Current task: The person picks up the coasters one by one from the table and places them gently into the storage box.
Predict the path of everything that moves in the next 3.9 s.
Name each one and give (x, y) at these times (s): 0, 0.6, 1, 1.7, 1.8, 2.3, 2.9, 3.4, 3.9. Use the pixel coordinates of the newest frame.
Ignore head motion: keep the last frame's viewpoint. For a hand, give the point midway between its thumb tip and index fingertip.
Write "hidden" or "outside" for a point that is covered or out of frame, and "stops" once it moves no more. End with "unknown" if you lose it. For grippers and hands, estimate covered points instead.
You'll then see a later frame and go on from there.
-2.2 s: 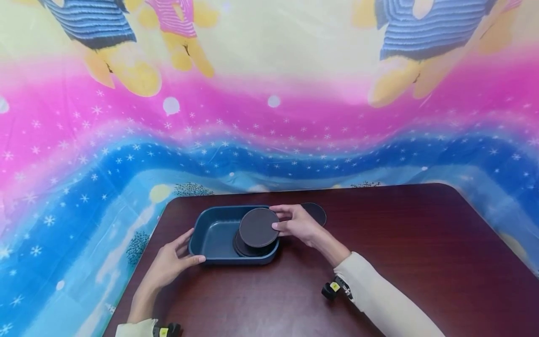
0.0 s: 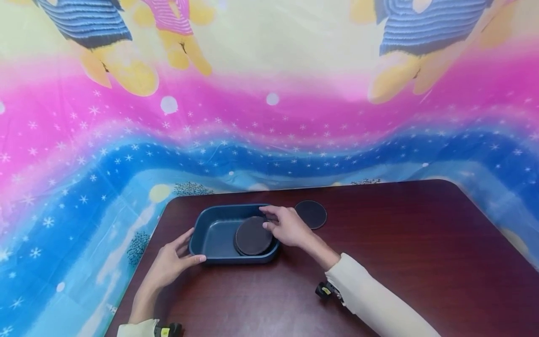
dark brown round coaster: (310, 214) (310, 214) (310, 214) (309, 215) (310, 215) (313, 216) (320, 223) (321, 220) (326, 217)
right hand: (264, 216) (304, 203) (316, 199) (314, 212) (314, 211) (320, 209) (330, 212) (335, 211) (341, 209)

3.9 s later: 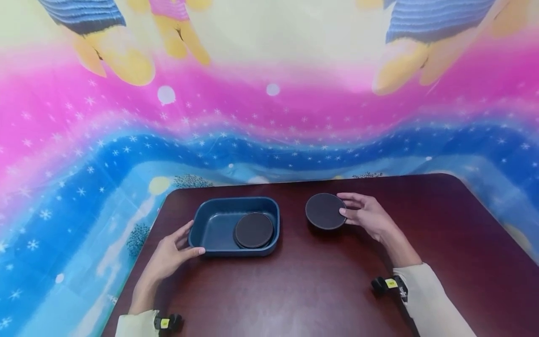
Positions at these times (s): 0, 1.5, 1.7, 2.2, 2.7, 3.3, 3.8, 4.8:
dark brown round coaster: (326, 211) (317, 210) (311, 209) (300, 210) (290, 212) (278, 214) (270, 216) (258, 217)
right hand: (342, 203) (334, 202) (328, 201) (317, 202) (306, 203) (294, 205) (285, 206) (272, 207)

